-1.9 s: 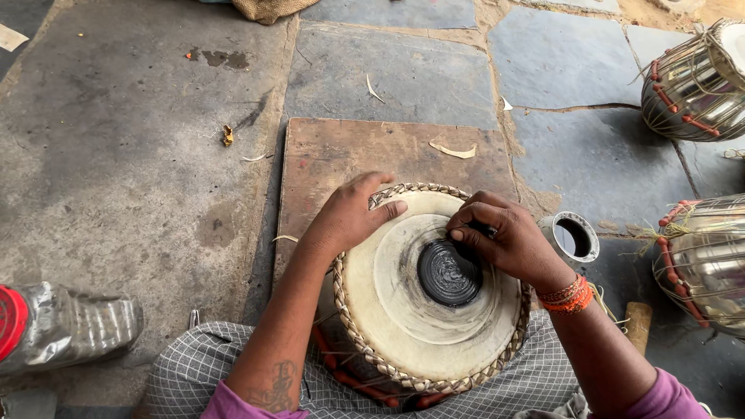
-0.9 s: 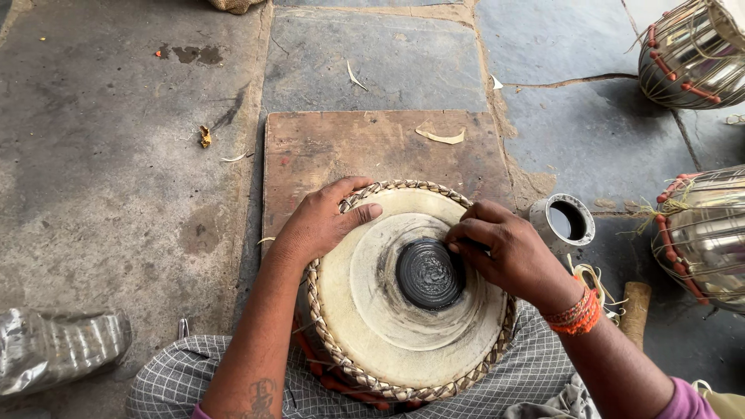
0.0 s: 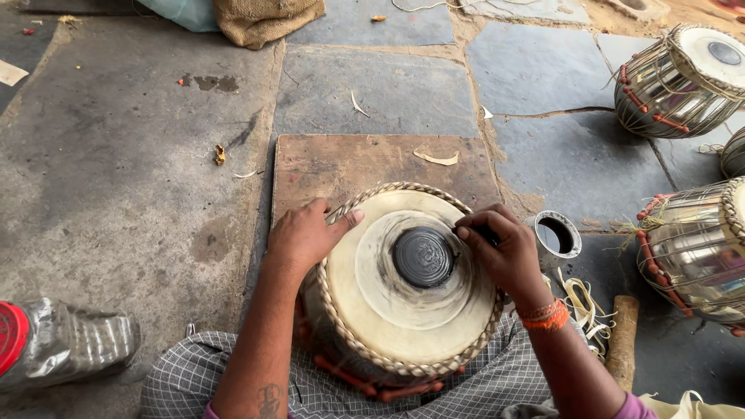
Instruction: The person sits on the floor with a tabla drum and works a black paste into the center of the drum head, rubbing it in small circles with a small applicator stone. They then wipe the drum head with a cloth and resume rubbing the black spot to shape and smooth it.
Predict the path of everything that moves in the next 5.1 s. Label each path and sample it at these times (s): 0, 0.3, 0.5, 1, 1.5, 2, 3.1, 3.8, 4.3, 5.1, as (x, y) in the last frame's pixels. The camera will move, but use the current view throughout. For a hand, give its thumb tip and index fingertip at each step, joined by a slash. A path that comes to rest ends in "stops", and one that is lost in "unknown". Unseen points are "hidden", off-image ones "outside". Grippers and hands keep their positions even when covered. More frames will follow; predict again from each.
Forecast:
tabla drum with cream head and black spot: (407, 283) (414, 289) (416, 292) (418, 293) (412, 295) (405, 290) (429, 294) (418, 297) (415, 282) (428, 293)
small black applicator stone: (480, 233) (454, 218) (439, 218) (439, 227) (468, 245) (479, 274) (450, 219) (472, 276) (477, 250) (428, 228)
left hand: (361, 219)/(327, 216) (393, 212)/(376, 177) (392, 223)/(378, 192) (392, 225)/(377, 196) (387, 223)/(370, 196) (379, 220)/(357, 191) (397, 216)/(391, 192) (389, 219)/(380, 200) (370, 210)/(350, 198) (398, 216)/(389, 193)
right hand: (459, 230)/(462, 225) (435, 223)/(435, 216) (422, 227)/(421, 219) (426, 236)/(420, 225) (451, 250)/(452, 241) (460, 274)/(462, 268) (432, 229)/(429, 220) (453, 278)/(454, 268) (460, 252)/(460, 247) (412, 238)/(410, 229)

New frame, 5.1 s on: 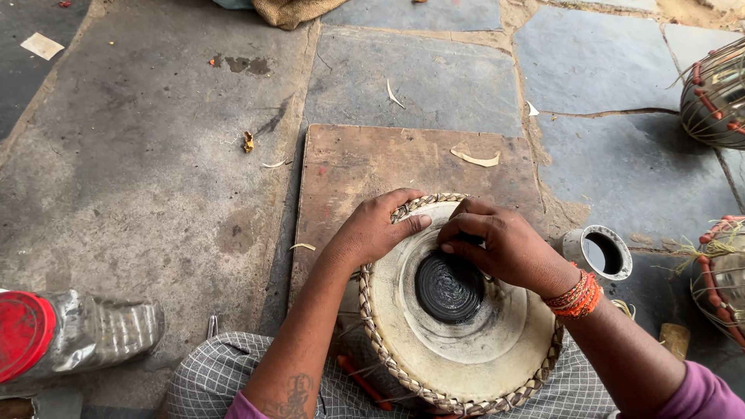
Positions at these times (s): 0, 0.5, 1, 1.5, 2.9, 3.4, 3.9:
tabla drum with cream head and black spot: (459, 306) (453, 308) (444, 300) (449, 295) (449, 301) (443, 300) (452, 304)
small black applicator stone: (467, 240) (483, 257) (508, 307) (511, 254) (509, 336) (525, 253) (482, 258)
left hand: (432, 223)/(423, 194) (423, 223)/(415, 201) (417, 212)/(397, 195) (398, 215)/(370, 200) (415, 215)/(402, 200) (413, 212)/(392, 176) (429, 225)/(418, 192)
right hand: (448, 249)/(447, 238) (463, 264)/(462, 253) (488, 310)/(489, 300) (491, 256)/(491, 249) (486, 338)/(487, 327) (505, 257)/(503, 251) (463, 266)/(460, 256)

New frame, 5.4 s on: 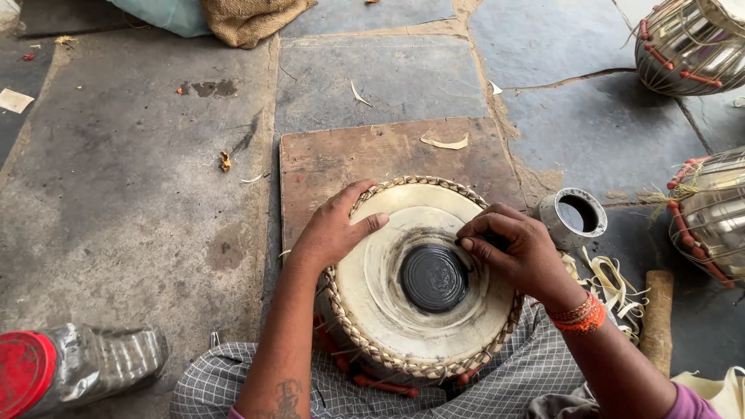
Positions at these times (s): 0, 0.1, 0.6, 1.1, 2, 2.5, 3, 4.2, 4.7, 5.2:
tabla drum with cream head and black spot: (421, 280) (422, 282) (424, 287) (422, 289) (428, 285) (432, 291) (428, 293) stops
small black applicator stone: (485, 240) (484, 238) (453, 244) (486, 276) (492, 234) (462, 240) (494, 264) (470, 222) (474, 238) (495, 318)
left hand: (390, 218)/(370, 181) (389, 220)/(371, 183) (390, 225)/(370, 188) (392, 226)/(369, 193) (396, 217)/(386, 184) (400, 223)/(387, 189) (397, 220)/(382, 190) (397, 221)/(383, 188) (391, 225)/(379, 194) (390, 219)/(369, 191)
right hand: (464, 246)/(464, 237) (463, 246)/(463, 236) (436, 251)/(430, 237) (469, 280)/(467, 267) (473, 240)/(472, 231) (444, 249)/(436, 238) (476, 270)/(475, 257) (450, 229)/(449, 222) (459, 242)/(454, 229) (471, 314)/(471, 304)

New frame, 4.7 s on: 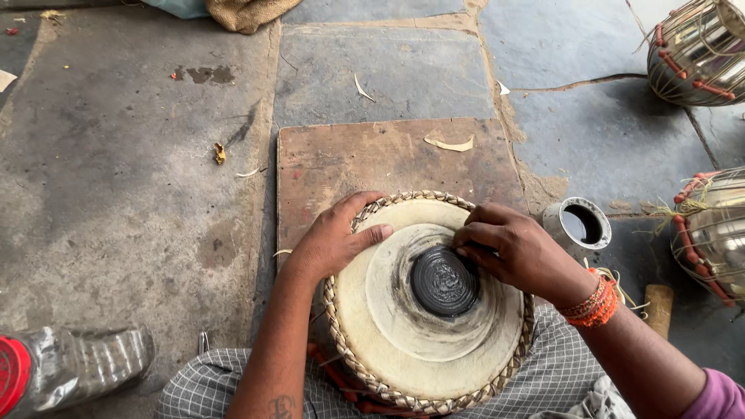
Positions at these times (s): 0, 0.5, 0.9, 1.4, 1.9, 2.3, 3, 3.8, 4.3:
tabla drum with cream head and black spot: (427, 304) (423, 299) (422, 284) (433, 299) (431, 304) (429, 301) (429, 292) (434, 302) (428, 302)
small black applicator stone: (477, 248) (494, 331) (504, 265) (471, 222) (474, 243) (491, 315) (493, 245) (445, 238) (478, 272)
left hand: (392, 230)/(379, 195) (390, 223)/(370, 192) (375, 220)/(339, 210) (403, 224)/(389, 186) (398, 231)/(388, 196) (398, 227)/(384, 191) (394, 213)/(379, 177) (394, 223)/(389, 192) (388, 220)/(385, 191)
right hand: (461, 252)/(456, 238) (470, 326)/(470, 315) (484, 262)/(487, 255) (449, 229)/(449, 219) (459, 249)/(452, 237) (469, 318)/(468, 306) (473, 251)/(472, 239) (430, 248)/(424, 235) (460, 274)/(456, 262)

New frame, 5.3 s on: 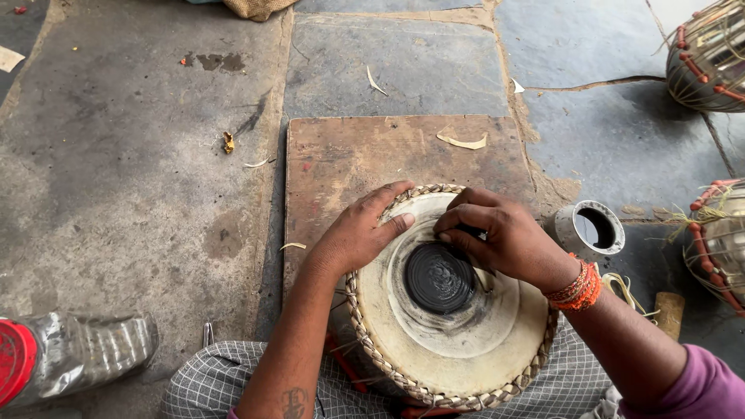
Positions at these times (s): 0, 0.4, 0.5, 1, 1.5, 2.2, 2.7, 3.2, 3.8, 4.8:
tabla drum with cream head and black spot: (449, 298) (449, 302) (446, 304) (441, 297) (435, 292) (451, 298) (443, 296) (435, 286) (439, 291) (425, 285)
small black applicator stone: (466, 232) (461, 244) (468, 246) (500, 302) (509, 260) (456, 249) (490, 275) (492, 318) (481, 253) (506, 298)
left hand: (414, 218)/(407, 183) (414, 223)/(409, 186) (410, 225)/(406, 190) (408, 218)/(403, 184) (388, 214)/(366, 189) (415, 224)/(404, 186) (411, 222)/(401, 181) (399, 215)/(378, 187) (411, 224)/(393, 177) (393, 217)/(367, 185)
right hand: (446, 240)/(442, 230) (446, 251)/(438, 238) (449, 256)/(444, 242) (478, 303)/(477, 291) (489, 263)/(491, 252) (439, 256)/(431, 243) (471, 272)/(471, 259) (470, 314)/(473, 303) (461, 260)/(459, 248) (483, 294)/(485, 283)

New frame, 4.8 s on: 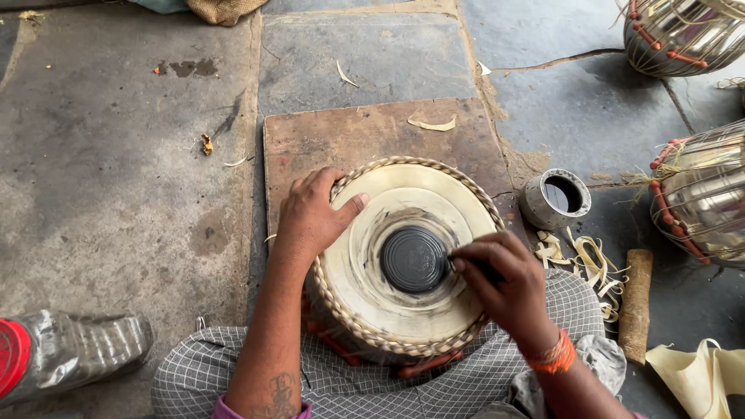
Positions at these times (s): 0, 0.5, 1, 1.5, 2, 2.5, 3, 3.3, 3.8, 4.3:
tabla drum with cream head and black spot: (405, 262) (412, 262) (415, 265) (409, 262) (422, 268) (419, 271) (416, 264) (405, 263) (413, 271) (411, 274)
small black applicator stone: (477, 263) (466, 217) (485, 268) (486, 233) (454, 219) (467, 229) (485, 279) (482, 229) (459, 209) (468, 227)
left hand: (368, 200)/(342, 173) (379, 201)/(362, 160) (379, 205)/(363, 163) (364, 211)/(332, 185) (388, 210)/(365, 168) (385, 211)/(358, 174) (383, 205)/(354, 171) (363, 205)/(324, 181) (380, 212)/(362, 169) (378, 214)/(356, 174)
right hand: (455, 262)/(456, 251) (443, 224)/(442, 213) (465, 270)/(463, 257) (468, 234)/(469, 224) (439, 227)/(433, 216) (452, 238)/(446, 224) (463, 281)/(464, 269) (461, 228)/(463, 219) (440, 215)/(437, 205) (452, 234)/(446, 220)

